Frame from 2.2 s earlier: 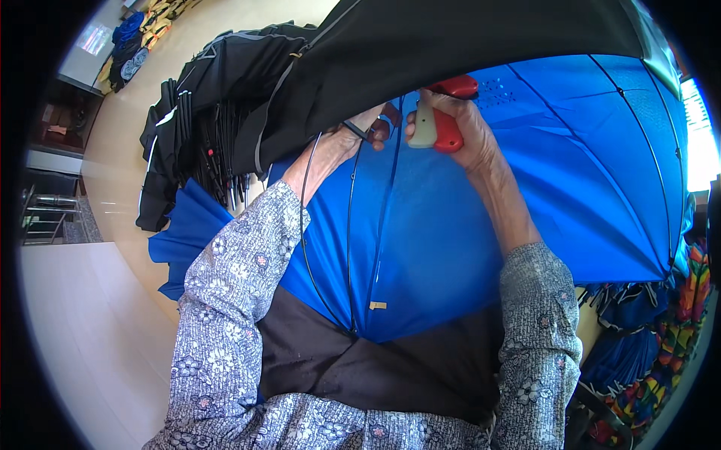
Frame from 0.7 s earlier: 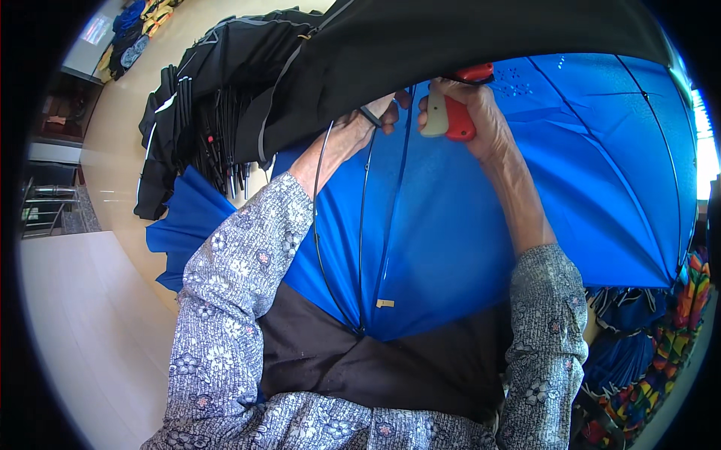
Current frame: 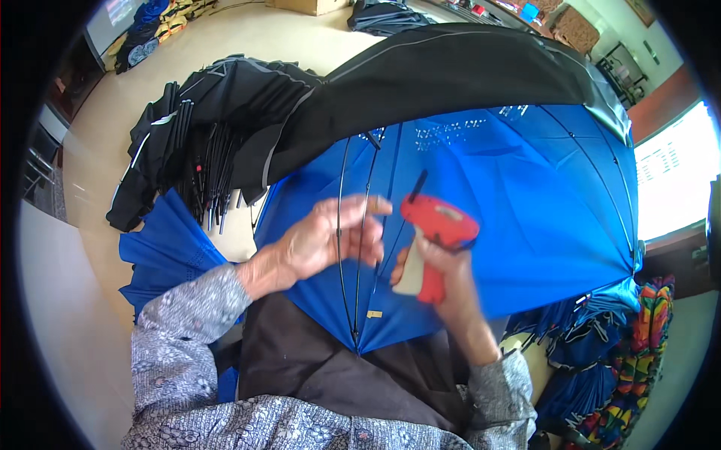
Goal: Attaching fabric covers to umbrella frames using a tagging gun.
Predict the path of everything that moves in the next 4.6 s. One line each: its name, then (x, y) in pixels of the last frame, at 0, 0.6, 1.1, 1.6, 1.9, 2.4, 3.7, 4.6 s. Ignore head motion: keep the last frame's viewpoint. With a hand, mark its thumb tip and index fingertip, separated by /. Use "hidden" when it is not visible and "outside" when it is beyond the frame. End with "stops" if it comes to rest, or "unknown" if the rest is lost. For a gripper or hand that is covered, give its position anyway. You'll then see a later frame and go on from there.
red and white tagging gun: (435, 234) (414, 229) (405, 228) (398, 230) (401, 226) (482, 234) (391, 271) (437, 171)
open blue and black umbrella: (451, 180) (438, 177) (434, 172) (445, 178) (448, 177) (446, 157) (463, 167) (453, 179)
left hand: (360, 189)/(384, 204) (367, 209)/(375, 232) (362, 211)/(363, 236) (356, 219)/(353, 245) (364, 218)/(362, 245) (347, 179)/(338, 206) (272, 115)/(277, 126) (388, 142)/(391, 149)
right hand: (422, 237)/(415, 231) (395, 233)/(391, 233) (402, 231)/(386, 233) (394, 234)/(377, 232) (389, 233)/(379, 233) (478, 250)/(461, 236) (376, 278)/(365, 277) (423, 166)/(420, 170)

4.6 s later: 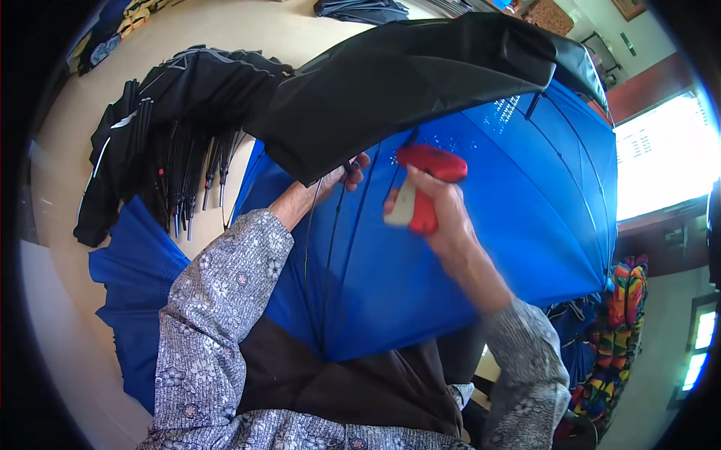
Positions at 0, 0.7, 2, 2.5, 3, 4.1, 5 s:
red and white tagging gun: (426, 174) (409, 162) (404, 159) (410, 152) (413, 150) (397, 245) (389, 241)
left hand: (371, 141)/(373, 148) (369, 139)/(371, 147) (368, 139)/(360, 129) (363, 140)/(358, 136) (371, 139)/(373, 137) (347, 222)/(349, 249) (345, 229)/(348, 260)
right hand: (412, 170)/(407, 172) (396, 155)/(394, 154) (403, 150)/(391, 146) (400, 144)/(391, 141) (394, 146)/(393, 148) (380, 247)/(372, 245) (385, 244)/(367, 246)

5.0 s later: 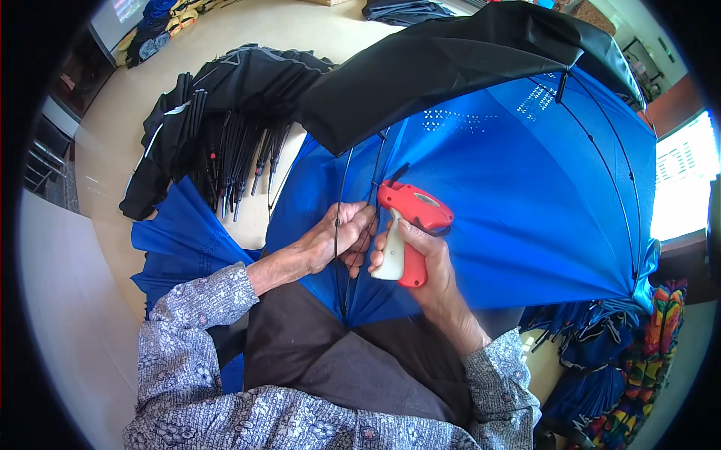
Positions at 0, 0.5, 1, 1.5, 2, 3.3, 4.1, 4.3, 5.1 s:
red and white tagging gun: (411, 217) (426, 219) (539, 195) (415, 248) (461, 129) (450, 149) (444, 148) (444, 150) (458, 178)
open blue and black umbrella: (462, 157) (469, 157) (455, 135) (455, 163) (440, 176) (450, 183) (446, 185) (446, 186) (457, 160)
left hand: (371, 206)/(372, 237) (379, 204)/(370, 228) (263, 121)/(263, 135) (394, 93)/(404, 104) (413, 118)/(413, 126) (413, 129)/(413, 144) (411, 130)/(411, 145) (408, 130)/(410, 144) (389, 119)/(407, 135)
right hand: (405, 218)/(391, 222) (411, 222)/(405, 220) (516, 218)/(504, 204) (400, 255)/(394, 251) (441, 124)/(443, 125) (431, 140)/(431, 142) (437, 136)/(427, 134) (435, 138)/(427, 137) (449, 169)/(441, 164)

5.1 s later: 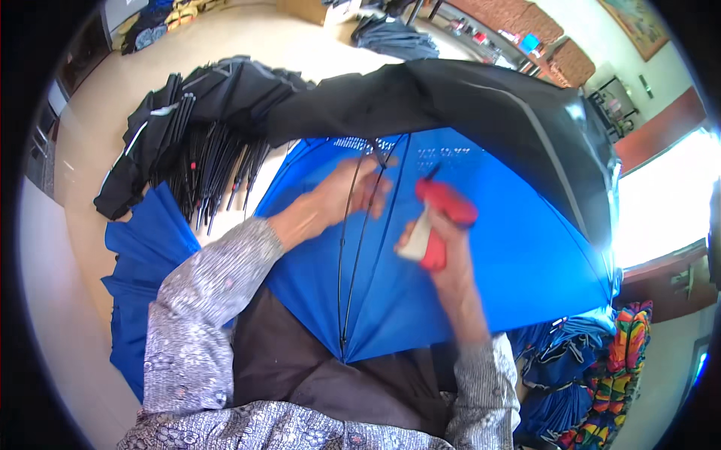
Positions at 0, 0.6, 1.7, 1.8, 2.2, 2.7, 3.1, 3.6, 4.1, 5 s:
red and white tagging gun: (439, 214) (410, 246) (413, 251) (407, 250) (405, 246) (404, 242) (402, 240) (406, 238) (638, 297) (337, 325)
open blue and black umbrella: (439, 197) (446, 194) (446, 198) (446, 200) (446, 199) (443, 200) (441, 200) (461, 205) (448, 163) (437, 179)
left hand: (383, 155)/(395, 170) (371, 223)/(372, 246) (365, 228)/(361, 254) (366, 227)/(361, 255) (366, 229)/(361, 257) (364, 229)/(360, 255) (364, 229)/(359, 255) (375, 225)/(366, 250) (298, 120)/(293, 141) (247, 26)/(271, 39)
right hand: (433, 206)/(424, 199) (395, 246)/(392, 243) (393, 250)/(390, 245) (390, 249)/(388, 246) (400, 247)/(388, 244) (396, 245)/(386, 246) (392, 245)/(384, 244) (386, 246)/(385, 243) (601, 336)/(593, 272) (330, 360)/(318, 332)

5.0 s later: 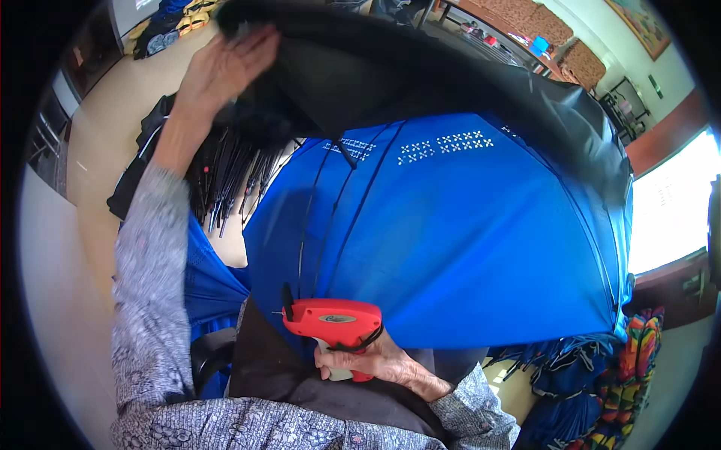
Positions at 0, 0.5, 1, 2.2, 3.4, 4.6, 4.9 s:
red and white tagging gun: (333, 326) (376, 299) (441, 194) (439, 178) stops
open blue and black umbrella: (434, 186) (436, 199) (425, 202) (421, 209) (420, 211) (415, 215) (416, 219)
left hand: (249, 43)/(272, 54) (366, 142)/(371, 157) (402, 158)/(403, 167) (404, 160)/(406, 175) (397, 163)/(404, 171) (404, 164)/(410, 180) (406, 165)/(411, 178)
right hand: (323, 359)/(315, 332) (365, 322)/(355, 309) (425, 191)/(427, 190) (426, 167)/(423, 167) stops

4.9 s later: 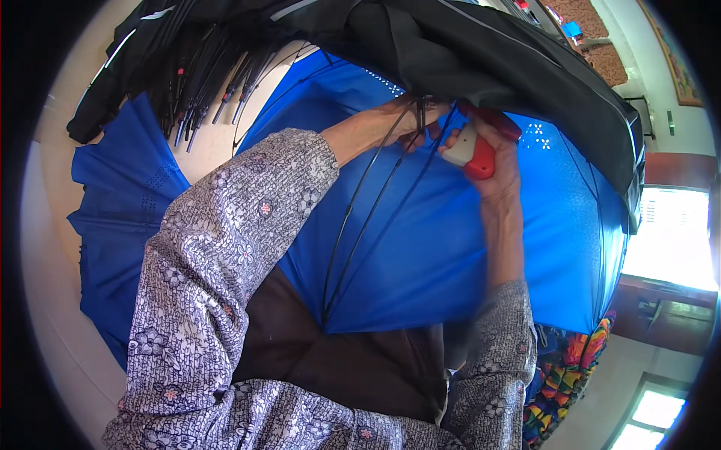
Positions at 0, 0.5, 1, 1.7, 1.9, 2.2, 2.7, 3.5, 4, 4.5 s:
red and white tagging gun: (484, 135) (489, 136) (486, 132) (478, 221) (474, 218) (459, 215) (459, 219) (452, 218) (445, 211) (444, 206)
open blue and black umbrella: (451, 169) (444, 167) (450, 166) (509, 160) (506, 165) (494, 166) (489, 162) (482, 153) (491, 170) (490, 169)
left hand: (461, 106)/(451, 119) (458, 101)/(446, 117) (462, 100)/(452, 117) (432, 166)/(441, 183) (424, 179)/(424, 203) (417, 179)/(407, 206) (414, 176)/(405, 204) (412, 177)/(399, 204) (404, 180)/(389, 208) (402, 181)/(389, 210)
right hand: (479, 117)/(466, 112) (485, 118)/(471, 115) (474, 118)/(466, 115) (464, 226)/(457, 209) (451, 223)/(444, 211) (441, 214)/(435, 206) (434, 217)/(431, 214) (441, 221)/(428, 210) (438, 216)/(419, 207) (428, 209)/(416, 203)

